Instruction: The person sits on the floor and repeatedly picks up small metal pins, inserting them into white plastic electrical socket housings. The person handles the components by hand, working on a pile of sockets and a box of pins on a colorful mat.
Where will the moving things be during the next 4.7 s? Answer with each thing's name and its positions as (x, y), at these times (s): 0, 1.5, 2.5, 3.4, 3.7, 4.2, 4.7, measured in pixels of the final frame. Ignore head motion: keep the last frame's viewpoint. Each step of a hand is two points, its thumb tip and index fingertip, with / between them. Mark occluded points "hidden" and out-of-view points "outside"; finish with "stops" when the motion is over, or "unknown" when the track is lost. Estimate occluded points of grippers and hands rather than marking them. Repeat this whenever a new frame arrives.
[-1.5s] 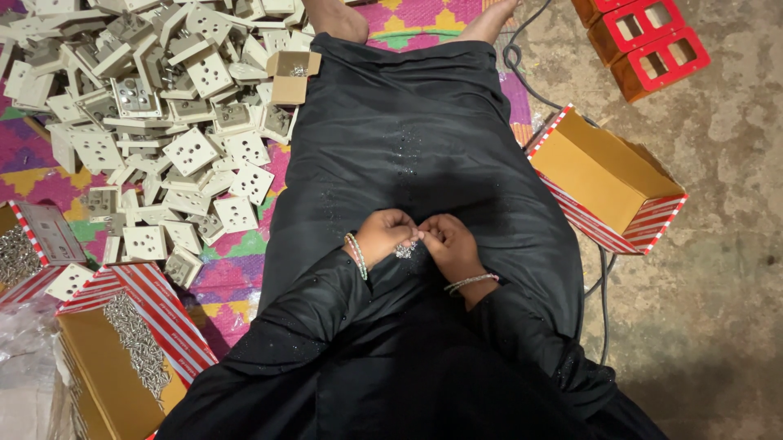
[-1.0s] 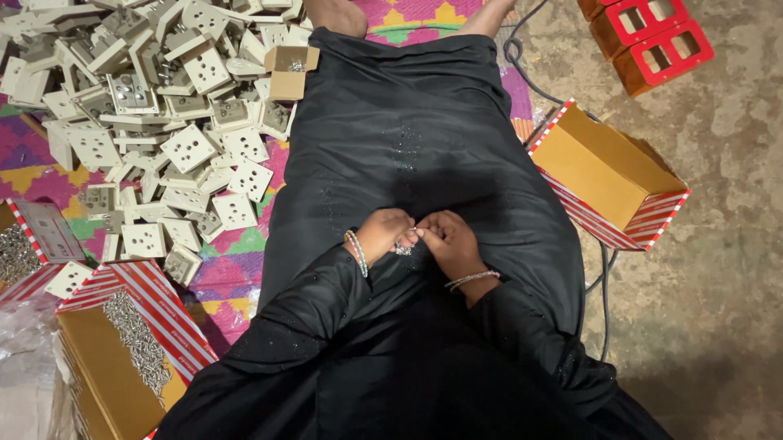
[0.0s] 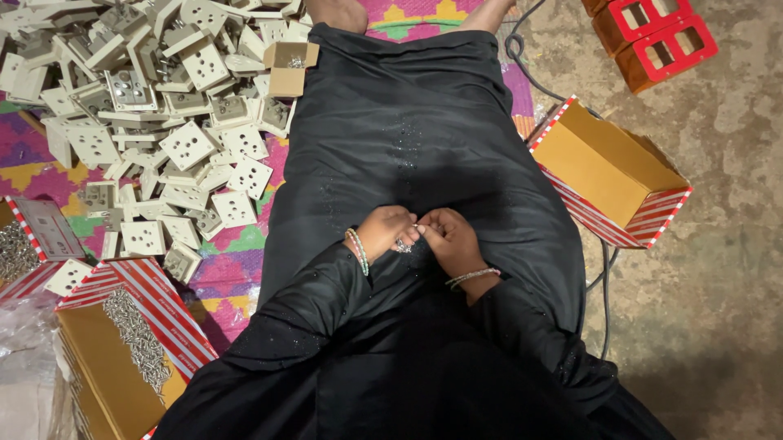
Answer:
small metal pin: (418, 227) (422, 224) (424, 219) (451, 215) hidden hidden hidden
left hand: (414, 217)/(418, 224) (419, 220)/(419, 227) (413, 208)/(414, 223) (402, 236)/(404, 230) (405, 220)/(407, 219) (403, 235)/(405, 230) (411, 217)/(415, 220)
right hand: (422, 228)/(424, 226) (424, 227)/(425, 225) (428, 221)/(429, 219) (460, 209)/(458, 203) (446, 212)/(445, 203) (442, 209)/(441, 205) (422, 221)/(416, 212)

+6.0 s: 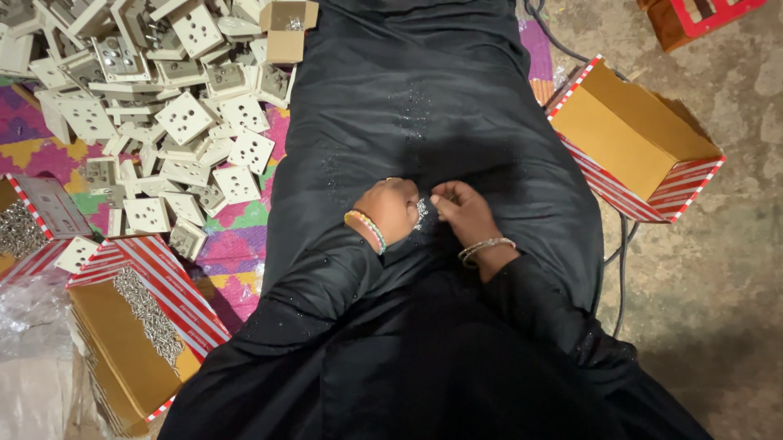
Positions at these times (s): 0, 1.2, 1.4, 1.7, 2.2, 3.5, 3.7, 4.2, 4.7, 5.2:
left hand: (411, 203)/(412, 201) (409, 206)/(414, 205) (411, 210)/(416, 204) (412, 216)/(416, 207) (405, 191)/(409, 188) (421, 194)/(425, 198) (423, 195)/(426, 198) (419, 192)/(423, 198) stops
right hand: (434, 197)/(433, 191) (449, 181)/(447, 175) (449, 181)/(448, 175) (449, 182)/(448, 176) (448, 181)/(446, 175) (426, 198)/(429, 196) stops

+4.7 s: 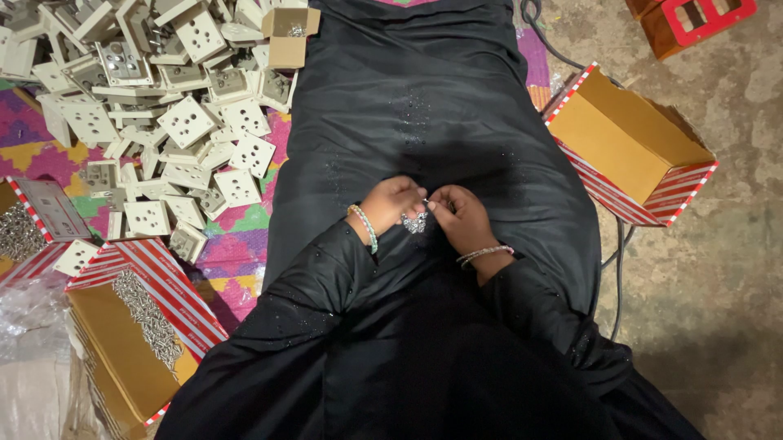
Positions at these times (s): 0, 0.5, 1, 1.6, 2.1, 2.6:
left hand: (423, 194)/(424, 203) (422, 192)/(423, 204) (423, 188)/(424, 205) (425, 195)/(422, 207) (405, 216)/(408, 214) (407, 205)/(408, 203)
right hand: (430, 205)/(433, 204) (430, 206)/(433, 205) (435, 204)/(437, 203) (435, 205)/(438, 205) (456, 188)/(453, 186) (458, 192)/(456, 185)

